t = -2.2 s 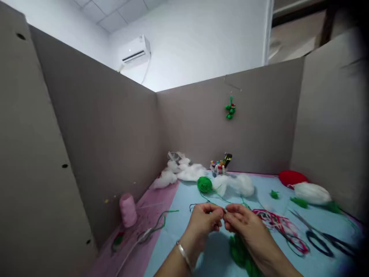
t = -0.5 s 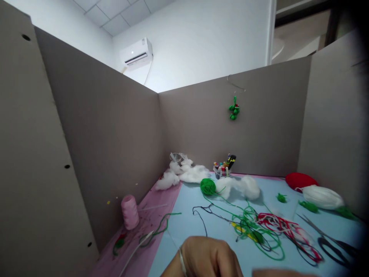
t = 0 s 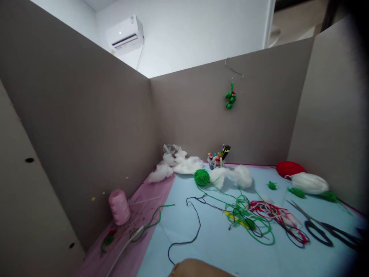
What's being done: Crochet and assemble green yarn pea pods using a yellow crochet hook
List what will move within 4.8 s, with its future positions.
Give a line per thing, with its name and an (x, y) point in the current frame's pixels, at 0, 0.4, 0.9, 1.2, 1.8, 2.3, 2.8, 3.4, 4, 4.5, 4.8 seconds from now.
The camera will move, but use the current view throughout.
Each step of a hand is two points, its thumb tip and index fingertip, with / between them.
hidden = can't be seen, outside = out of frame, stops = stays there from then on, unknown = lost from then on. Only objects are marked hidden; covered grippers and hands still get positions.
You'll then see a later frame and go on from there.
green yarn pea pod bunch: hidden hidden (243, 228) (240, 237) (232, 233) (240, 235) (232, 233) stops

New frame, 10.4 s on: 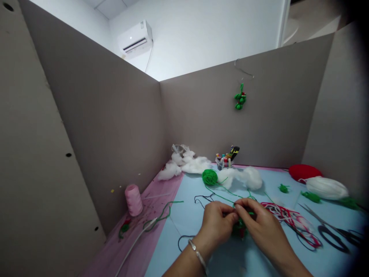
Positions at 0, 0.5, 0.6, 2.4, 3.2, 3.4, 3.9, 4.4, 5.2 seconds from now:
green yarn pea pod bunch: (239, 229) (240, 228) (240, 228) (261, 252) (242, 235) (245, 237) stops
long metal needle: hidden hidden hidden (218, 192) (217, 195) (222, 197) (235, 204) (233, 207) hidden
left hand: (238, 218)/(237, 227) (238, 218)/(235, 226) (237, 218)/(234, 227) (227, 200)/(228, 197) (231, 198)/(228, 201) (241, 210)/(236, 208) (245, 216)/(240, 215) (237, 217)/(236, 215) (234, 216)/(237, 215)
right hand: (237, 205)/(235, 207) (238, 206)/(236, 205) (238, 206)/(236, 205) (233, 218)/(238, 224) (238, 205)/(237, 209) (240, 206)/(240, 208) (245, 208)/(242, 211) (243, 210)/(241, 213) (241, 208)/(242, 216)

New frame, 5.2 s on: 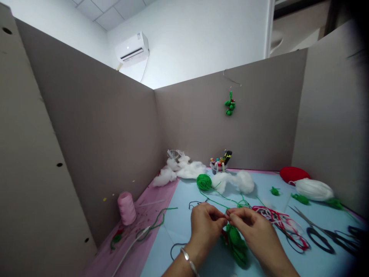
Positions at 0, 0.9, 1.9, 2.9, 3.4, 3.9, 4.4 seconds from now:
right hand: (231, 213)/(232, 221) (230, 213)/(231, 220) (231, 214)/(231, 221) (232, 214)/(231, 220) (231, 214)/(231, 219) (231, 212)/(230, 217) (228, 212)/(227, 213)

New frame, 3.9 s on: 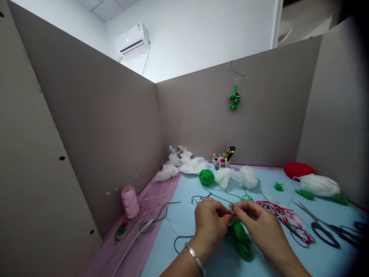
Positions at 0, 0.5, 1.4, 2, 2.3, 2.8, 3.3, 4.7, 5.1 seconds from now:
green yarn pea pod bunch: (240, 239) (240, 238) (240, 237) (241, 238) (245, 234) (243, 236) (241, 221) (240, 221) (236, 220)
long metal needle: hidden hidden hidden hidden (243, 188) (254, 183) (252, 182) (257, 182) (255, 186)
left hand: (231, 217)/(233, 215) (230, 217)/(232, 214) (226, 213)/(233, 216) (227, 209)/(233, 210) (251, 237)/(241, 204) (253, 238)/(260, 227) (257, 245)/(241, 199) (245, 217)/(238, 204) (240, 214)/(238, 202)
right hand: (235, 207)/(234, 212) (232, 207)/(231, 208) (239, 199)/(238, 206) (235, 220)/(242, 229) (241, 201)/(240, 209) (249, 194)/(251, 204) (248, 194)/(250, 205) (249, 193)/(250, 200) (244, 201)/(242, 199)

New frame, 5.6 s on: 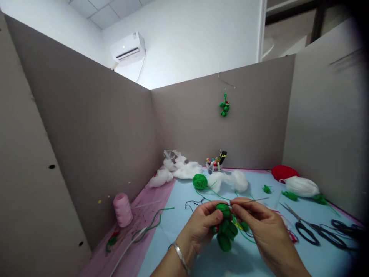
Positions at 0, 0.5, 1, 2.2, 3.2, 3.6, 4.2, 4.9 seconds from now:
green yarn pea pod bunch: (225, 226) (224, 227) (223, 227) (222, 227) (215, 231) (214, 232) (211, 223) (211, 217)
long metal needle: (253, 200) (254, 207) (250, 202) (250, 199) (228, 208) (226, 209) (222, 200) (218, 207)
left hand: (224, 214)/(229, 206) (225, 212)/(228, 210) (222, 211)/(226, 210) (225, 211)/(225, 210) (215, 208)/(222, 215) (216, 211)/(222, 212) (208, 204)/(218, 204) (224, 214)/(218, 202)
right hand: (231, 206)/(232, 203) (232, 206)/(231, 204) (232, 206)/(232, 206) (236, 201)/(230, 202) (234, 208)/(232, 212) (235, 210)/(228, 214) (240, 208)/(227, 205) (244, 210)/(229, 205)

